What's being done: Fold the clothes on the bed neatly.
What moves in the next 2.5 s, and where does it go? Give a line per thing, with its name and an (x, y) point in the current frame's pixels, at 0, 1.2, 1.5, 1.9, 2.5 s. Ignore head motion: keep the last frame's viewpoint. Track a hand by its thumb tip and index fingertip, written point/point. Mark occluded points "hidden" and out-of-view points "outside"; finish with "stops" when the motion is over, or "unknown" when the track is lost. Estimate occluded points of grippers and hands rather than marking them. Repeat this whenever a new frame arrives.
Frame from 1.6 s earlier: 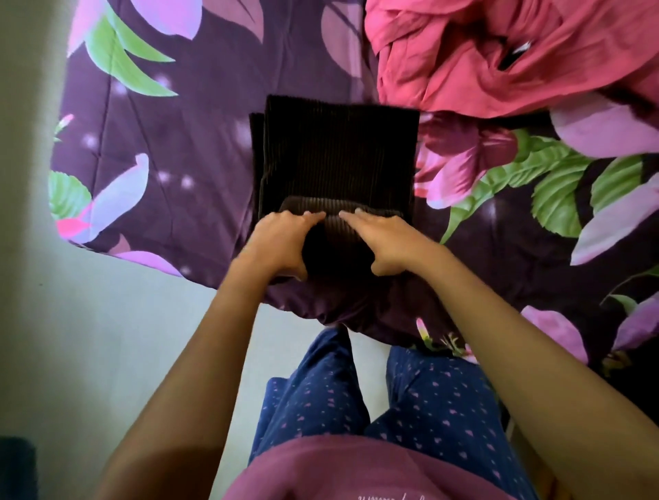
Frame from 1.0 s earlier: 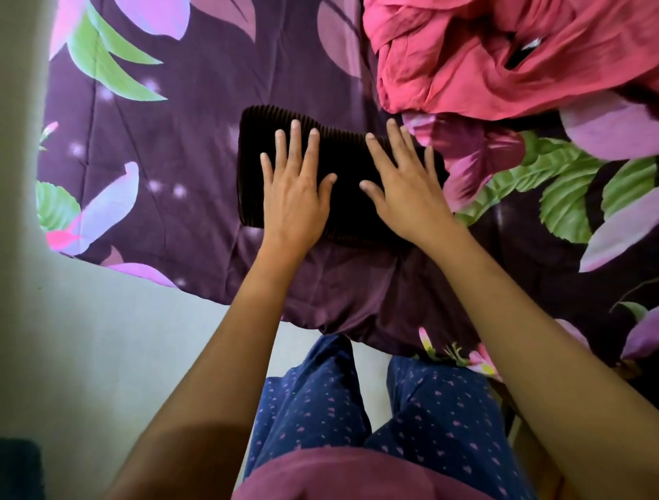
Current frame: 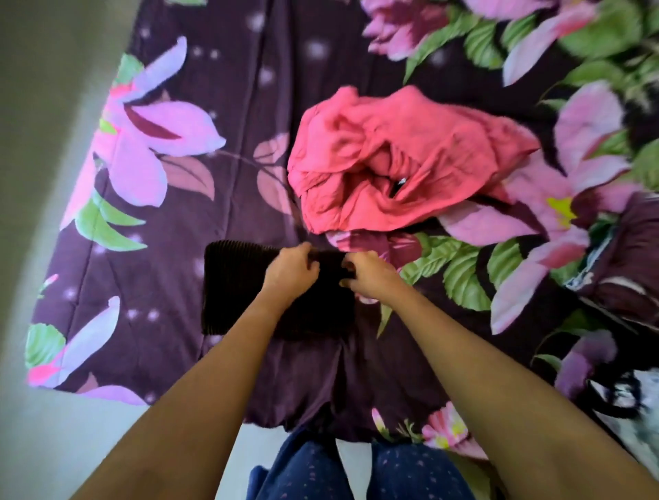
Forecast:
black ribbed garment: (278, 291) (315, 281) (315, 281) (315, 281) hidden
coral pink top: (402, 160) (390, 169) (395, 173) (433, 153) outside
left hand: (317, 262)/(310, 255) (406, 214)/(406, 205) (408, 199)/(407, 188) outside/(588, 8) unknown
right hand: (342, 284)/(344, 264) (434, 226)/(437, 223) (426, 185)/(422, 183) (543, 90)/(531, 97) unknown

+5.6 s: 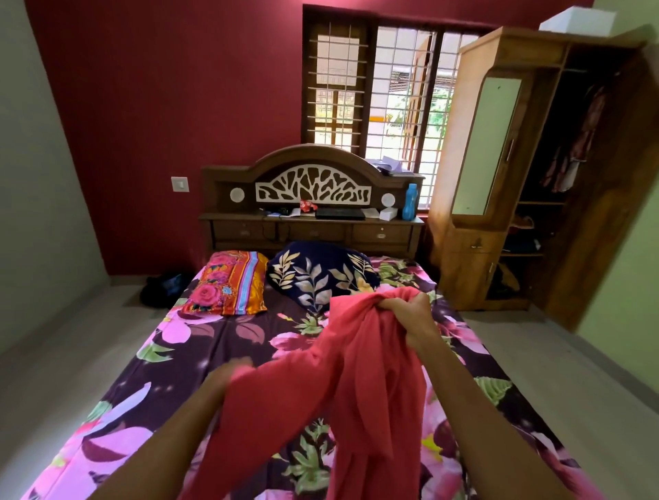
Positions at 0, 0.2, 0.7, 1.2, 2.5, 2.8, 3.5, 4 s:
coral pink top: (355, 392) (356, 405) (348, 359) (325, 357) (347, 344) (347, 366) (310, 316) (350, 392)
left hand: (267, 363)/(258, 368) (316, 323)/(308, 343) (260, 259)/(275, 266) (226, 235)/(268, 252) (241, 213)/(240, 234) (387, 251)/(367, 260) (263, 217)/(267, 215) (341, 277)/(328, 251)
right hand: (376, 302)/(384, 297) (359, 312)/(367, 308) (423, 262)/(417, 267) (445, 275)/(410, 293) (437, 272)/(438, 261) (356, 256)/(361, 232) (394, 319)/(392, 311) (347, 289)/(342, 282)

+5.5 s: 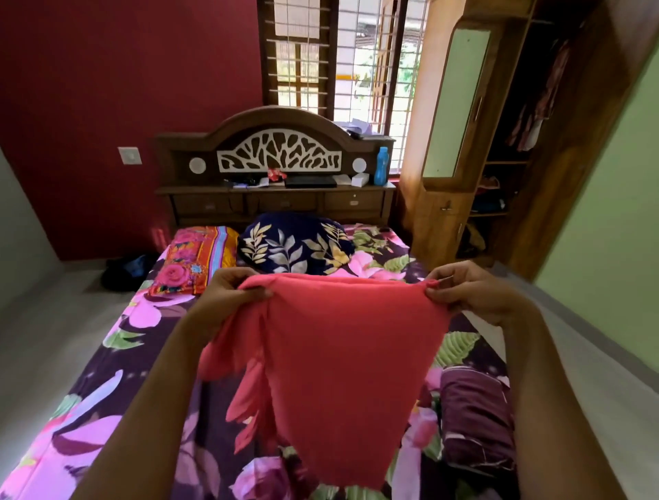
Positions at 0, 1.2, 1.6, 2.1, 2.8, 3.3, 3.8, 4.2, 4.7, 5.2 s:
coral pink top: (342, 366) (342, 333) (345, 440) (344, 449) (346, 445) (350, 445) (349, 454) (348, 445) stops
left hand: (283, 300)/(271, 290) (287, 378)/(286, 379) outside outside outside outside (303, 434)/(289, 419) (293, 394)/(287, 390) (345, 433)/(341, 416) outside/(331, 482)
right hand: (418, 297)/(421, 294) (406, 380)/(402, 378) outside outside outside outside (325, 445)/(327, 424) (326, 443)/(327, 422) (355, 428)/(358, 409) (363, 489)/(364, 484)

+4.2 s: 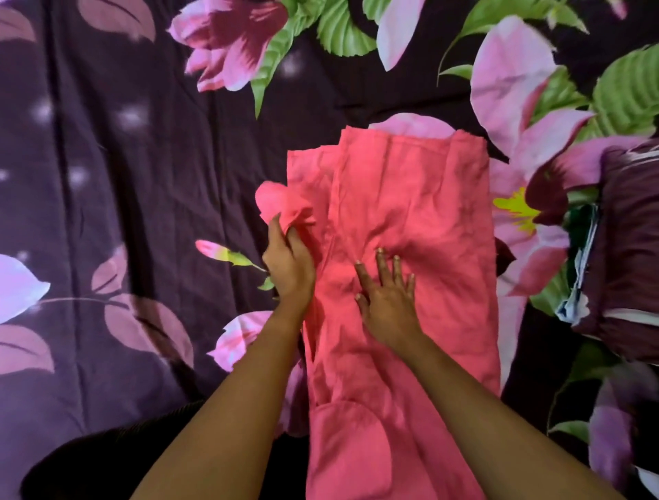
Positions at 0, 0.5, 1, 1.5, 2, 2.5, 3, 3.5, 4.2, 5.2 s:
coral pink top: (402, 309) (401, 321) (405, 314) (398, 302) (409, 426) (413, 384) (405, 364) (411, 431) (403, 403) (405, 445)
left hand: (284, 228)/(275, 212) (396, 290)/(387, 251) (377, 412)/(371, 371) outside/(346, 451) outside outside outside/(358, 467) (342, 456)/(342, 408) (350, 478)/(371, 419) (424, 486)/(395, 467)
right hand: (358, 291)/(358, 255) (419, 287)/(428, 254) (428, 384)/(425, 361) outside/(426, 458) outside outside/(468, 483) (478, 499)/(438, 445) (506, 470)/(477, 428) (464, 468)/(428, 416) (434, 452)/(423, 398)

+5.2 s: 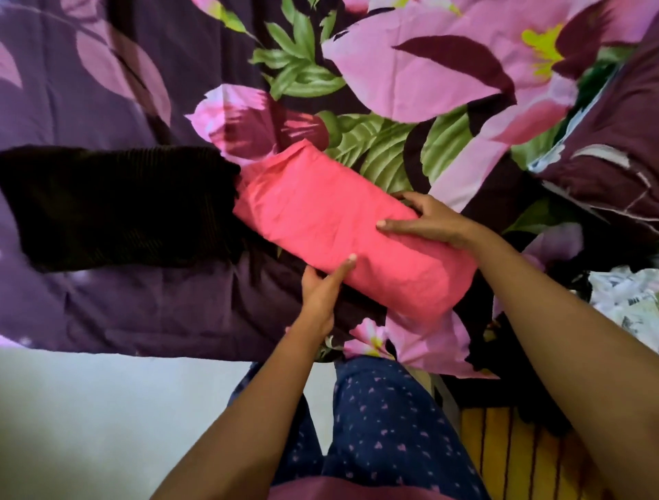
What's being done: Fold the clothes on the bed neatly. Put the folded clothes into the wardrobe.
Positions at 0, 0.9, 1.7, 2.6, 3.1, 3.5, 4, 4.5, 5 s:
black ribbed garment: (124, 208) (124, 208) (180, 270) outside outside outside outside outside outside
coral pink top: (352, 229) (110, 273) (111, 212) outside outside outside outside outside outside
left hand: (358, 257)/(338, 254) (59, 270)/(90, 183) (97, 182)/(120, 164) outside unknown
right hand: (376, 224)/(380, 203) (131, 305)/(190, 250) (95, 226)/(146, 233) unknown

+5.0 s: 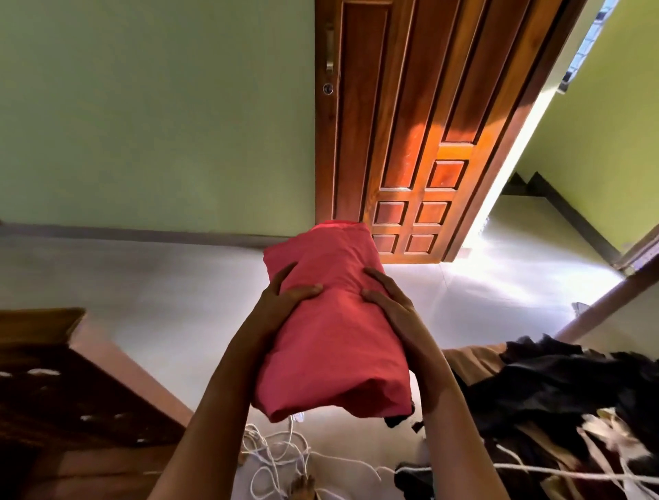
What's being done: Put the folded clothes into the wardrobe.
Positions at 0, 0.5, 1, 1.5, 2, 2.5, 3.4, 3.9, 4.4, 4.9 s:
black ribbed garment: (397, 419) (339, 347) (346, 258) (356, 214) (342, 199) (280, 180) (58, 114) outside outside outside
coral pink top: (333, 320) (291, 270) (298, 214) (304, 185) (291, 170) (229, 160) outside outside outside outside
left hand: (324, 284)/(301, 258) (285, 236)/(270, 219) (289, 182)/(272, 181) (295, 158)/(272, 164) (280, 146)/(260, 147) (216, 135)/(196, 139) outside outside outside outside
right hand: (359, 290)/(359, 266) (316, 245)/(319, 225) (314, 192)/(313, 178) (313, 165)/(309, 155) (302, 151)/(296, 140) (237, 141)/(231, 131) outside outside outside outside

